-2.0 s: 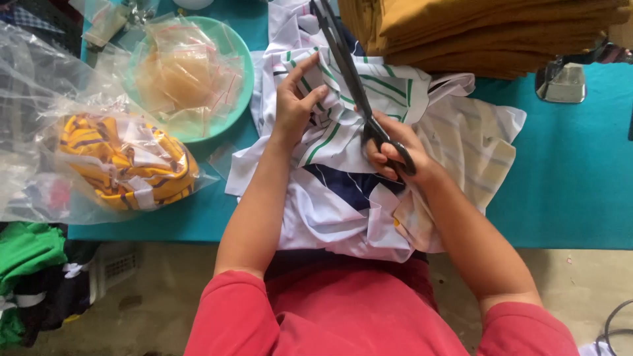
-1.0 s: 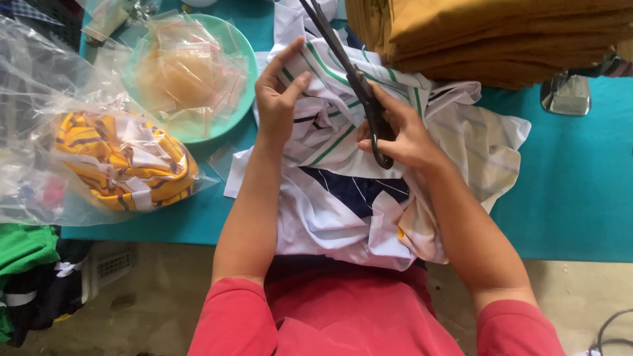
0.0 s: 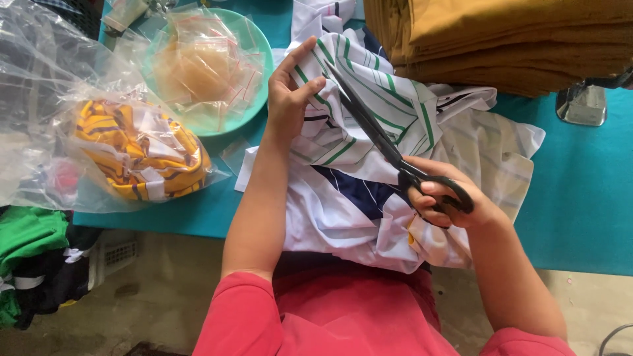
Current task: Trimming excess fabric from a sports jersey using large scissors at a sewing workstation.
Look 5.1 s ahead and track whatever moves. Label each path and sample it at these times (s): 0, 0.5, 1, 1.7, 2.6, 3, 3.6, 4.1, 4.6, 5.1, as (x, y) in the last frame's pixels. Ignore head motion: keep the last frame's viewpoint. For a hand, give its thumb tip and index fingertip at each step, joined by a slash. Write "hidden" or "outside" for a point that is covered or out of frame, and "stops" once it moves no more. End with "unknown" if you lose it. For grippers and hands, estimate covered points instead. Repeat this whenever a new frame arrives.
large black scissors: (389, 150) (384, 151) (348, 121) (339, 109) stops
left hand: (324, 81)/(315, 42) (316, 84)/(300, 34) (326, 90)/(289, 23) (327, 81)/(307, 27) (313, 65)/(284, 24) (302, 59)/(303, 56) (330, 72)/(308, 28) (330, 80)/(301, 28) (310, 61)/(302, 28) (318, 66)/(306, 32)
right hand: (428, 187)/(395, 158) (424, 189)/(394, 161) (371, 175)/(352, 140) (377, 150)/(333, 127) (369, 158)/(337, 135) (369, 153)/(338, 130) (368, 155)/(338, 131) (366, 159)/(337, 130) stops

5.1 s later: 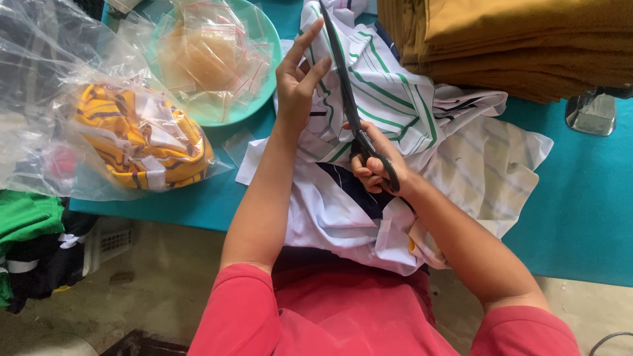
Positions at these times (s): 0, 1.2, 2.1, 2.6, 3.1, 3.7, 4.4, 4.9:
left hand: (330, 61)/(320, 25) (340, 74)/(318, 24) (329, 64)/(311, 23) (332, 63)/(315, 25) (329, 64)/(315, 26) (337, 67)/(317, 26) (330, 64)/(316, 27) (331, 65)/(317, 27)
right hand: (371, 161)/(345, 129) (364, 155)/(345, 130) (363, 156)/(345, 129) (362, 155)/(346, 129) (357, 157)/(345, 128) (362, 155)/(346, 130) (359, 156)/(346, 128) (353, 155)/(346, 129)

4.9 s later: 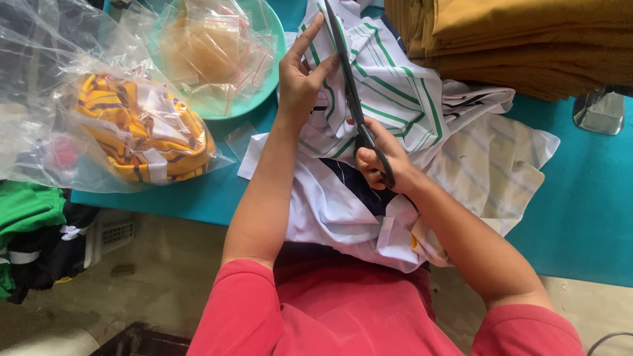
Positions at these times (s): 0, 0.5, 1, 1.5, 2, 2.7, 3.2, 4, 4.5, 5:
left hand: (337, 58)/(323, 18) (335, 59)/(321, 17) (321, 51)/(313, 4) (318, 32)/outside (330, 32)/outside (332, 40)/(327, 5) (340, 55)/(324, 4) (324, 40)/(306, 0) (337, 51)/(315, 2) (347, 57)/(325, 3)
right hand: (357, 150)/(350, 124) (353, 152)/(347, 124) (369, 148)/(352, 124) (369, 150)/(351, 126) (372, 147)/(351, 122) (374, 147)/(352, 121) (378, 143)/(352, 119) (385, 145)/(349, 121) stops

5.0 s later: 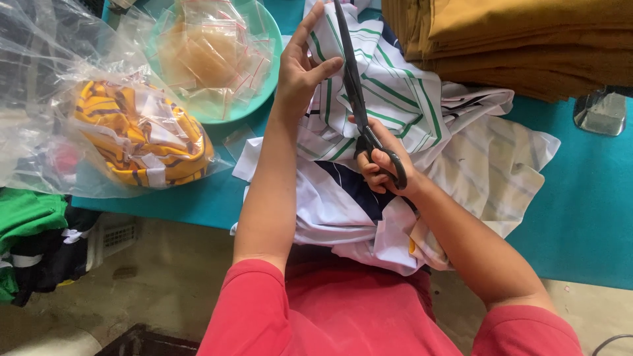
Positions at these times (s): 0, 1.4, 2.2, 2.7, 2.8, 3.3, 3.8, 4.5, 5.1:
left hand: (343, 60)/(320, 7) (339, 64)/(317, 10) (321, 46)/(301, 5) (320, 35)/(319, 34) (323, 37)/(320, 35) (327, 38)/(329, 37) (326, 38)/(327, 36) (338, 47)/(345, 40) (335, 50)/(335, 57)
right hand: (378, 152)/(349, 121) (354, 153)/(349, 124) (360, 154)/(347, 128) (361, 155)/(348, 127) (360, 156)/(348, 128) (364, 154)/(350, 126) (352, 155)/(346, 126) (354, 149)/(351, 126) (355, 156)/(362, 101)

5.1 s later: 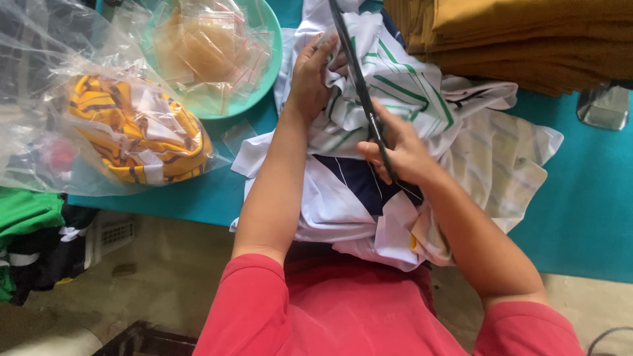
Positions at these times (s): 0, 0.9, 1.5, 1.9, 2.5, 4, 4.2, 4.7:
large black scissors: (365, 101) (432, 90) (444, 123) (466, 163) stops
white fabric with green stripes: (384, 89) (381, 100) (397, 117) (428, 151) stops
white strip with a green line: hidden hidden (345, 110) (373, 111) (358, 157) (417, 126) (409, 147) (411, 144)
left hand: (338, 38)/(338, 45) (342, 38)/(339, 46) (366, 41)/(353, 51) (396, 127)/(405, 115) (358, 49)/(352, 27) (398, 182)/(402, 176) (399, 185)/(393, 191) (394, 189)/(386, 200)
right hand: (358, 148)/(366, 92) (436, 154)/(441, 91) (461, 181)/(483, 152) (407, 182)/(448, 114) (370, 235)/(363, 226) (433, 86)/(444, 65) (410, 118)/(422, 87) (423, 126)/(428, 97)

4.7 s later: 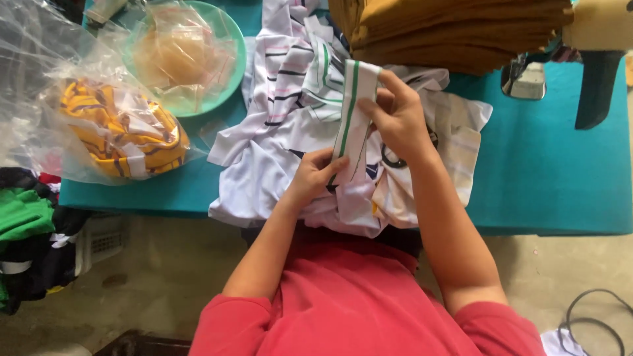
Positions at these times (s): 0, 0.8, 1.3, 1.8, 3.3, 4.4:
large black scissors: (383, 121) (383, 121) (383, 121) (383, 121) hidden (373, 94)
white strip with a green line: (354, 117) (328, 108) (345, 124) (327, 150) (289, 79) hidden
left hand: (348, 159)/(342, 168) (317, 103)/(327, 99) (333, 104)/(349, 92) (327, 127)/(324, 103) (283, 118)/(280, 96) (316, 125)/(310, 126)
right hand: (361, 100)/(359, 75) (367, 172)/(343, 163) (323, 149)/(327, 144) (310, 163)/(313, 159) (282, 72)/(274, 69) (384, 108)/(389, 94)

